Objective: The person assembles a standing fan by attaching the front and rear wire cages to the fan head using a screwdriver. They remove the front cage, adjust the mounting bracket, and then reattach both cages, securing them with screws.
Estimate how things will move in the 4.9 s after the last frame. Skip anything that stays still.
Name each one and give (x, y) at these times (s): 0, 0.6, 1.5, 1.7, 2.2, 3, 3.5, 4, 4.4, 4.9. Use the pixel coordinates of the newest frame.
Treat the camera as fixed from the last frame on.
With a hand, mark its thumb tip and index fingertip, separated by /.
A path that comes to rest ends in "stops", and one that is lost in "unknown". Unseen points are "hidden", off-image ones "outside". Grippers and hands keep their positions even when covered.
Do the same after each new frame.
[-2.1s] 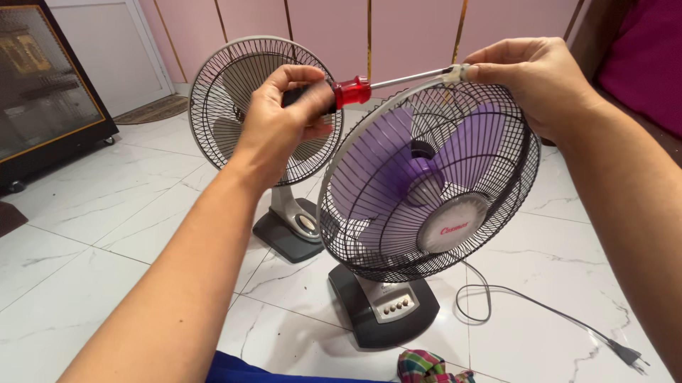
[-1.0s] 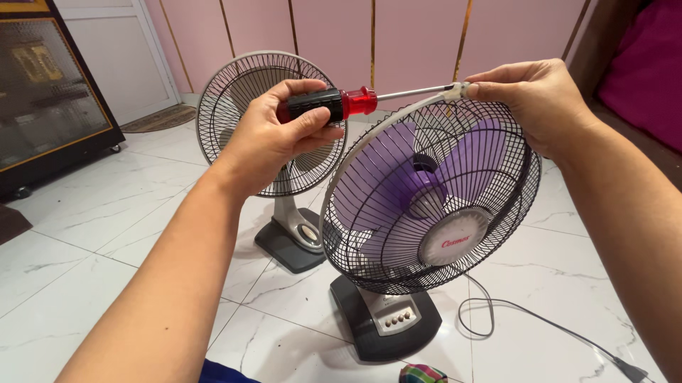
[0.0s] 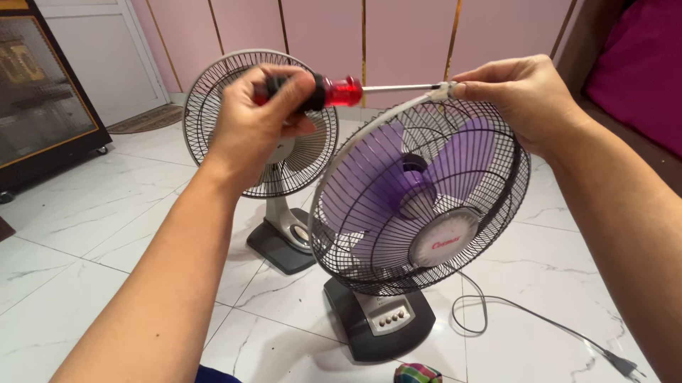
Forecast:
red and black screwdriver: (343, 91) (343, 85) (340, 115) (341, 121) (345, 119) (362, 115) (353, 110) (360, 119) (368, 125) (418, 139)
fan with purple blades: (403, 213) (402, 214) (401, 216) (403, 213) (405, 213) (410, 209) (409, 215) (404, 215) (401, 218) (392, 228)
front wire cage with logo cap: (444, 238) (440, 238) (443, 236) (445, 233) (445, 233) (451, 228) (449, 238) (450, 235) (449, 238) (466, 228)
grey plastic rim band: (347, 146) (346, 143) (345, 145) (346, 144) (346, 144) (352, 149) (354, 150) (349, 165) (349, 174) (355, 246)
left hand: (307, 78)/(307, 81) (301, 77)/(292, 57) (311, 120)/(312, 108) (313, 129)/(315, 118) (319, 126)/(320, 116) (345, 121)/(341, 113) (331, 122)/(328, 104) (344, 129)/(334, 114) (357, 140)/(342, 120) (428, 168)/(408, 139)
right hand: (459, 90)/(456, 84) (454, 92)/(453, 83) (460, 88)/(457, 79) (461, 85)/(457, 79) (458, 88)/(455, 81) (470, 85)/(469, 79) (467, 91)/(462, 88) (469, 88)/(466, 83) (457, 98)/(456, 91) (437, 107)/(473, 89)

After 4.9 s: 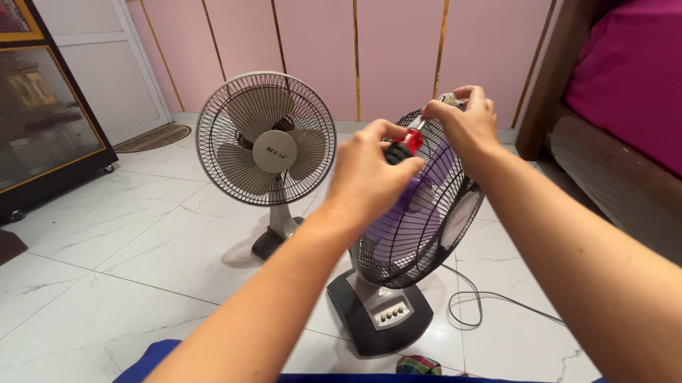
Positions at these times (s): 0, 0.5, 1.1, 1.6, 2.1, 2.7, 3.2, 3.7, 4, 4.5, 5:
red and black screwdriver: (411, 139) (453, 143) (418, 134) (385, 107) (368, 152) (454, 172) (419, 81) (440, 75) (436, 72) (519, 11) (511, 109)
fan with purple blades: (392, 221) (381, 200) (400, 216) (398, 211) (393, 210) (377, 212) (390, 212) (397, 215) stops
front wire cage with logo cap: (458, 218) (467, 218) (459, 218) (459, 219) (460, 213) (483, 203) (470, 195) stops
grey plastic rim band: (360, 239) (374, 174) (355, 232) (373, 177) (389, 170) (483, 179) (492, 177) (494, 180) (488, 180) (494, 180) (492, 187)
left hand: (421, 164)/(403, 140) (476, 168)/(446, 150) (420, 148)/(412, 131) (389, 123)/(389, 116) (381, 163)/(374, 163) (476, 186)/(451, 175) (436, 97)/(422, 89) (457, 100)/(431, 79) (450, 101)/(432, 80) (454, 100)/(442, 79) (450, 101)/(442, 85)
right hand: (427, 113)/(458, 97) (441, 105)/(457, 95) (443, 108)/(451, 96) (449, 94)/(455, 98) (446, 96)/(446, 95) (455, 94)/(446, 93) (455, 92)/(444, 93) (458, 97)/(449, 95) (443, 67)/(438, 85) outside/(513, 15) (487, 118)/(507, 124)

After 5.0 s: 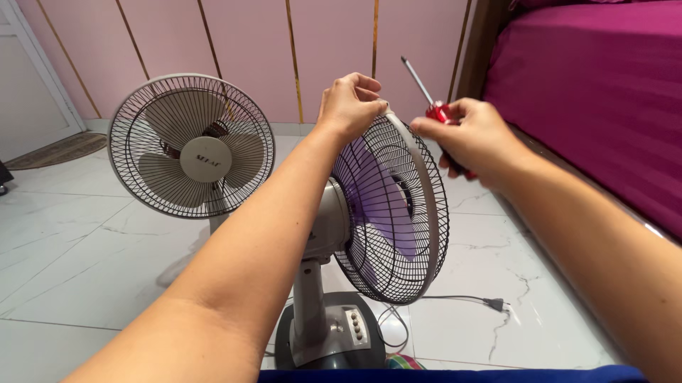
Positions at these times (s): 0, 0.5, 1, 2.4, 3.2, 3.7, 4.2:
red and black screwdriver: (438, 114) (449, 125) (402, 82) (404, 78) (422, 90) (448, 118) (441, 117)
right hand: (417, 123)/(435, 127) (430, 141)/(432, 142) (390, 104)/(394, 100) (388, 98)/(392, 96) (421, 107)/(421, 97) (450, 144)/(452, 123) (448, 143)/(443, 118)

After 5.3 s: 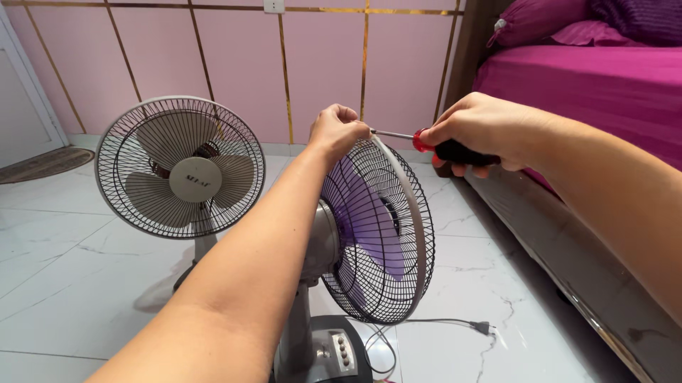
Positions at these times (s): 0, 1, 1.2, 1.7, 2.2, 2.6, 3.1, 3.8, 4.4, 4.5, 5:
red and black screwdriver: (423, 140) (427, 151) (432, 147) (429, 152) (419, 159) (425, 148) (420, 152) (422, 160) (418, 157) (416, 160) (429, 155)
left hand: (367, 132)/(355, 119) (368, 137)/(363, 112) (369, 139)/(373, 109) (368, 141)/(375, 105) (367, 140)/(371, 103) (367, 140)/(370, 99) (369, 139)/(369, 98) (367, 138)/(368, 98) (366, 138)/(364, 101) (368, 136)/(363, 111) (369, 133)/(362, 126)
right hand: (418, 139)/(431, 154) (430, 168)/(442, 149) (427, 155)/(443, 146) (429, 160)/(445, 150) (419, 167)/(424, 168) (429, 161)/(438, 153) (425, 168)/(426, 162) (429, 140)/(432, 165) (427, 144)/(422, 160) (428, 148)/(422, 162) (427, 173)/(437, 159)

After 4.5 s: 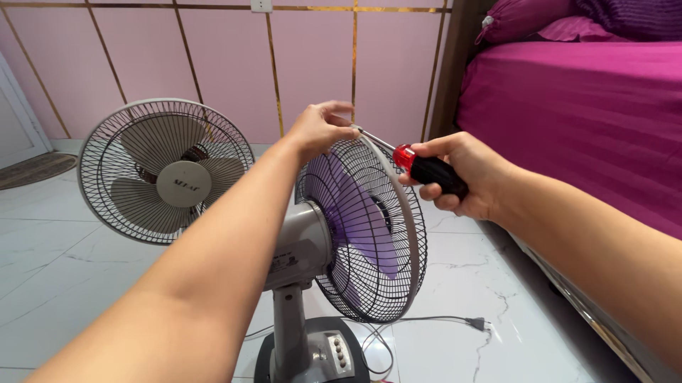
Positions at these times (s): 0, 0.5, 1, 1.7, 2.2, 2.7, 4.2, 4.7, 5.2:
red and black screwdriver: (405, 157) (418, 153) (397, 144) (409, 136) (415, 148) (421, 151) (414, 150) (418, 151) (419, 142)
left hand: (357, 134)/(352, 110) (358, 132)/(351, 125) (353, 132)/(350, 124) (358, 135)/(355, 130) stops
right hand: (417, 145)/(411, 160) (416, 171)/(426, 157) (406, 137)/(410, 144) (419, 151)/(420, 135) (425, 161)/(433, 149) (437, 137)/(428, 151) (438, 170)/(418, 143) (435, 140)/(424, 154) (426, 153)/(426, 140)

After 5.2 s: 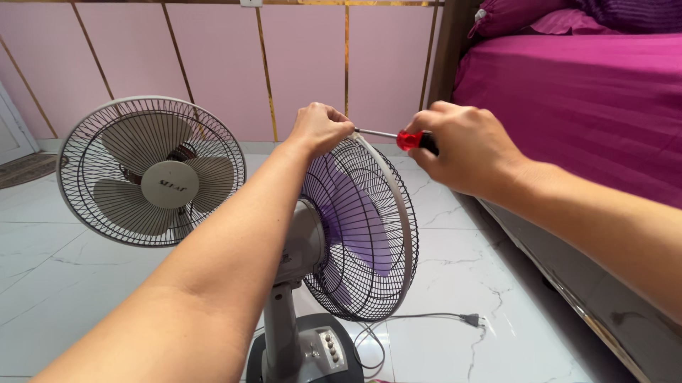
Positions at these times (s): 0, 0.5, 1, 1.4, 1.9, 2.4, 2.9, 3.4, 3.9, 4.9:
red and black screwdriver: (408, 139) (407, 143) (412, 137) (419, 151) (415, 144) (428, 159) (419, 166) (437, 190) (412, 194) (381, 202)
fan with purple blades: (315, 240) (316, 241) (316, 242) (317, 243) (318, 244) (318, 245) (317, 245) (320, 263) (312, 260) (309, 247)
front wire cage with logo cap: (375, 217) (376, 217) (375, 218) (377, 221) (379, 224) (377, 235) (467, 278) stops
grey plastic rim band: (403, 215) (404, 216) (404, 217) (406, 220) (409, 222) (408, 220) (398, 354) stops
left hand: (348, 128)/(345, 127) (348, 129)/(346, 127) (350, 132)/(347, 129) (351, 132)/(349, 130) (354, 134)/(351, 132) (336, 130)/(344, 123) (339, 133)/(345, 116) (366, 163)/(346, 134) (321, 212)/(308, 186) (301, 287)/(279, 274)
right hand: (416, 151)/(416, 138) (410, 148)/(417, 146) (425, 156)/(410, 131) (443, 136)/(426, 149) (432, 155)/(429, 130) (452, 145)/(447, 159) (442, 150)/(438, 164) (453, 186)/(439, 195) (399, 195)/(403, 197) (375, 201)/(376, 200)

